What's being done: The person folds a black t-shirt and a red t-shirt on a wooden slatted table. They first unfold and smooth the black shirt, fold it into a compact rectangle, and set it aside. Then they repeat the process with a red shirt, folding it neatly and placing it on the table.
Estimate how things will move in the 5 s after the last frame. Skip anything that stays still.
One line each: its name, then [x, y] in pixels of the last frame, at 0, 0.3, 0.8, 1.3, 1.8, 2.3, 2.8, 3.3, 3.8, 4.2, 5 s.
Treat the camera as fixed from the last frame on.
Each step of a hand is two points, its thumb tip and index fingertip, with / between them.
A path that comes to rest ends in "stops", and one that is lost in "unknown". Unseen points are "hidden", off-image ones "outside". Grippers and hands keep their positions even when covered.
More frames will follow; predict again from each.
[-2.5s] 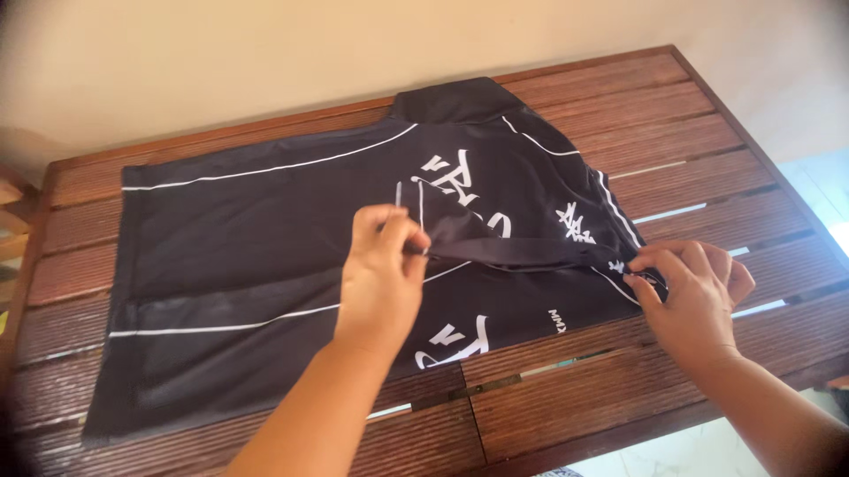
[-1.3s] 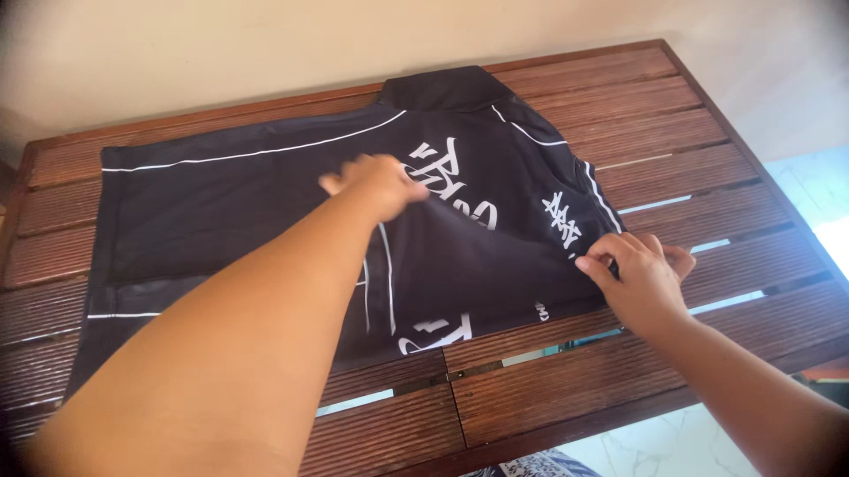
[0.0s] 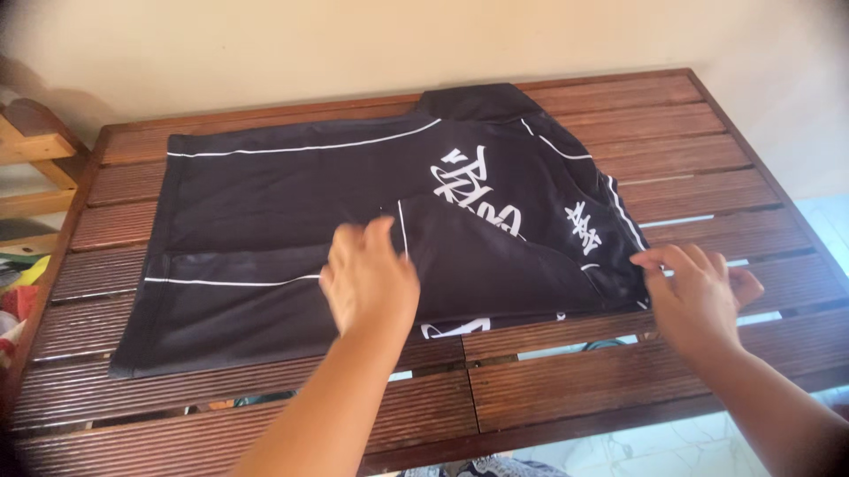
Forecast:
black t-shirt with white print: [391, 228] [363, 230] [388, 233] [381, 243] [377, 243] [367, 238] [357, 244] [406, 241] [410, 232] [392, 243] [376, 253]
left hand: [405, 260]/[387, 221] [413, 225]/[390, 197] [206, 273]/[211, 248] [179, 272]/[172, 276] [160, 356]/[108, 310] [227, 298]/[188, 259] [228, 292]/[206, 275] [294, 151]/[307, 134] [283, 146]/[288, 135] [244, 177]/[245, 159] [167, 208]/[154, 191]
right hand: [645, 277]/[634, 267] [583, 270]/[588, 264] [399, 285]/[388, 241] [360, 339]/[349, 287] [347, 367]/[354, 346] [481, 279]/[483, 239] [592, 242]/[596, 237] [555, 108]/[563, 97] [555, 96]/[565, 94] [573, 111]/[568, 107] [596, 130]/[593, 130]

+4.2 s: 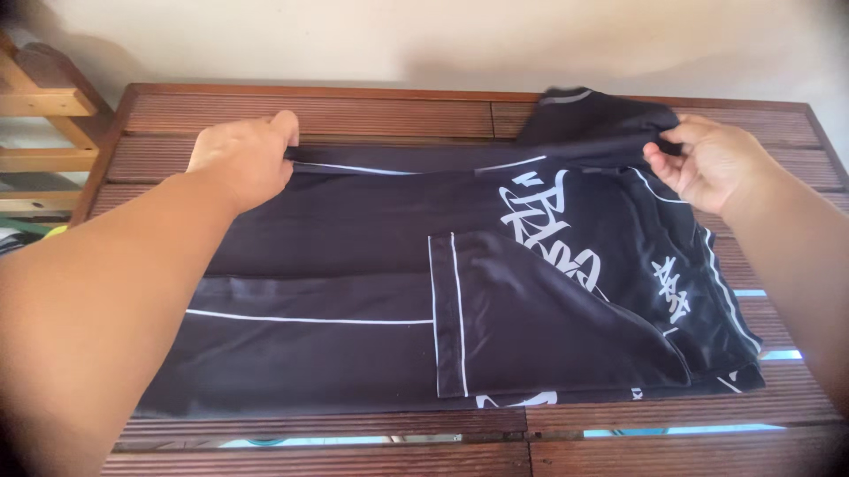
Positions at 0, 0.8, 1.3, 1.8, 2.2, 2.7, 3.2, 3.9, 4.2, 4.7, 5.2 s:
black t-shirt with white print: [444, 265] [429, 279] [437, 309] [439, 293] [451, 294] [452, 318] [439, 304] [435, 289] [439, 287] [439, 287] [447, 292]
left hand: [280, 165]/[283, 144] [189, 194]/[176, 175] [176, 227]/[157, 214] [134, 253]/[148, 245] [225, 249]/[184, 236] [189, 257]/[175, 223] [193, 219]/[164, 218] [193, 184]/[159, 173] [190, 223]/[187, 221] [249, 332]/[230, 289] [230, 347]/[200, 300]
right hand: [671, 131]/[666, 126] [699, 158]/[691, 157] [721, 206]/[715, 201] [667, 272]/[678, 272] [607, 321]/[616, 304] [723, 271]/[738, 258] [684, 215]/[694, 220] [691, 194]/[700, 202] [735, 251]/[731, 249] [768, 372]/[754, 335] [748, 380]/[767, 372]

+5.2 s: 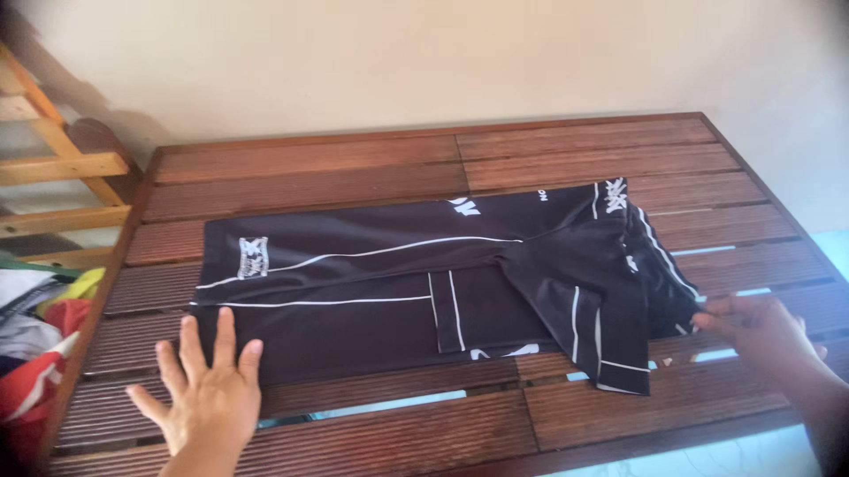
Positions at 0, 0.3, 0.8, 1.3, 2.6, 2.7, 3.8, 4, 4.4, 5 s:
black t-shirt with white print: [435, 280] [431, 291] [434, 284] [431, 277] [418, 296] [414, 298] [398, 301] [405, 300] [424, 303] [418, 299]
left hand: [254, 343]/[224, 308] [248, 352]/[217, 319] [216, 357]/[199, 346] [306, 279]/[281, 247] [173, 407]/[123, 341] [177, 406]/[123, 332] [448, 294]/[468, 283] [552, 334]/[570, 293] [542, 288]/[531, 272] [446, 322]/[412, 309]
right hand: [694, 325]/[709, 318] [692, 345]/[706, 332] [636, 288]/[631, 285] [433, 294]/[420, 259] [405, 380]/[405, 367] [404, 384]/[403, 372] [587, 259]/[571, 252] [599, 251]/[578, 246] [575, 223]/[557, 244] [561, 227]/[567, 222]

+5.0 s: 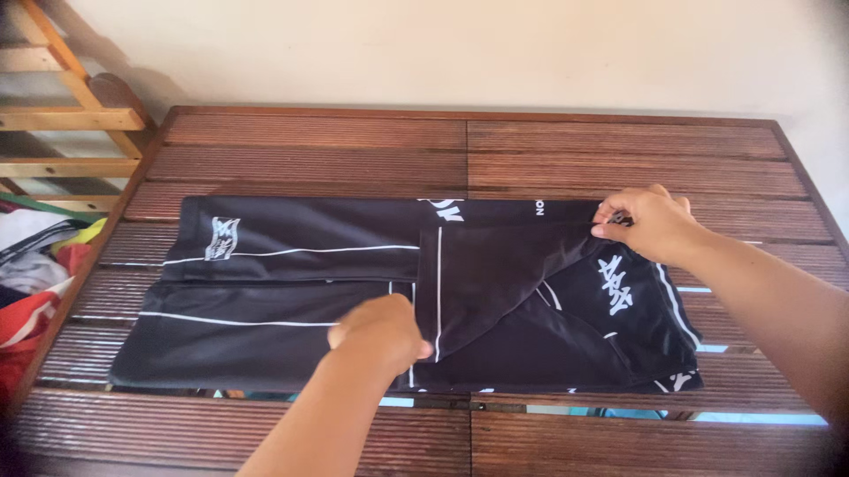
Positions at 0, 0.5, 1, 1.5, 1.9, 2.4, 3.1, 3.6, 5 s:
black t-shirt with white print: [411, 294] [401, 294] [401, 296] [405, 298] [390, 311] [392, 303] [392, 303] [379, 306] [516, 298]
left hand: [430, 326]/[400, 306] [443, 239]/[434, 229] [408, 209]/[383, 174] [460, 244]/[421, 197] [308, 290]/[278, 252] [185, 217]/[159, 196] [192, 289]/[152, 286] [185, 294]/[161, 232] [392, 198]/[392, 176]
right hand: [589, 233]/[598, 227] [609, 174]/[592, 210] [599, 207]/[610, 209] [532, 235]/[537, 194] [507, 247]/[516, 206] [338, 277]/[346, 230] [232, 319]/[240, 263] [213, 280]/[256, 245] [469, 276]/[498, 232]

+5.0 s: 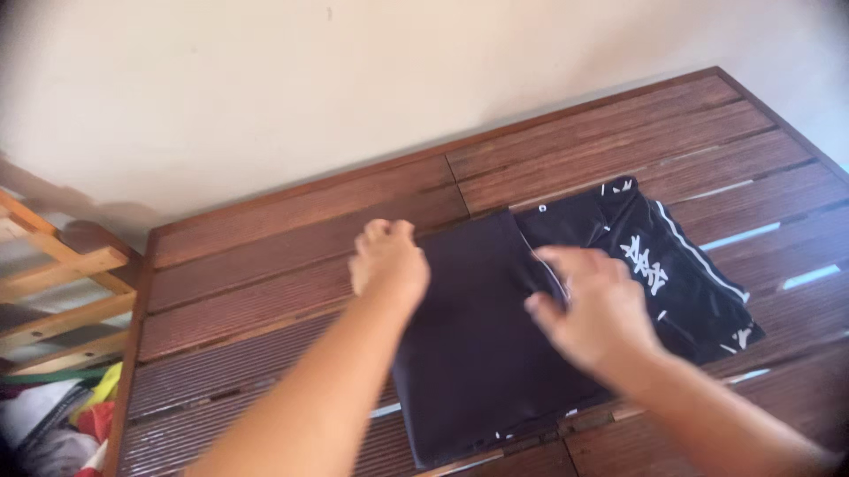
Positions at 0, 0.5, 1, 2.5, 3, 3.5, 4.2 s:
black t-shirt with white print: [564, 311] [518, 297] [415, 296] [473, 294] [458, 299] [453, 307] [470, 280]
left hand: [422, 254]/[411, 232] [361, 304]/[348, 282] [331, 398]/[291, 374] [367, 186]/[343, 177] [373, 317]/[336, 304] [370, 306]/[390, 297] [362, 213]/[379, 211]
right hand: [531, 308]/[540, 257] [466, 397]/[461, 387] [463, 405]/[446, 366] [493, 160]/[504, 151] [520, 279]/[527, 253] [526, 261]/[524, 248] [524, 172]/[502, 159]

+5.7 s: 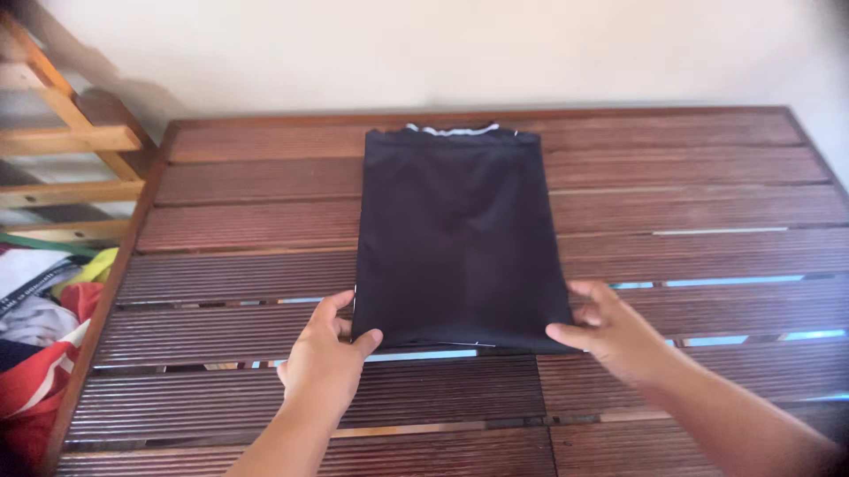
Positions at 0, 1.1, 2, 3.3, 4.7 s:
black t-shirt with white print: [458, 238] [478, 291] [462, 271] [481, 320] [482, 265]
left hand: [375, 333]/[349, 300] [449, 246]/[423, 202] [435, 337]/[439, 276] [378, 429]/[384, 407] [440, 262]/[398, 224]
right hand: [547, 324]/[573, 284] [509, 264]/[509, 216] [529, 352]/[499, 288] [627, 390]/[601, 369] [545, 271]/[588, 217]

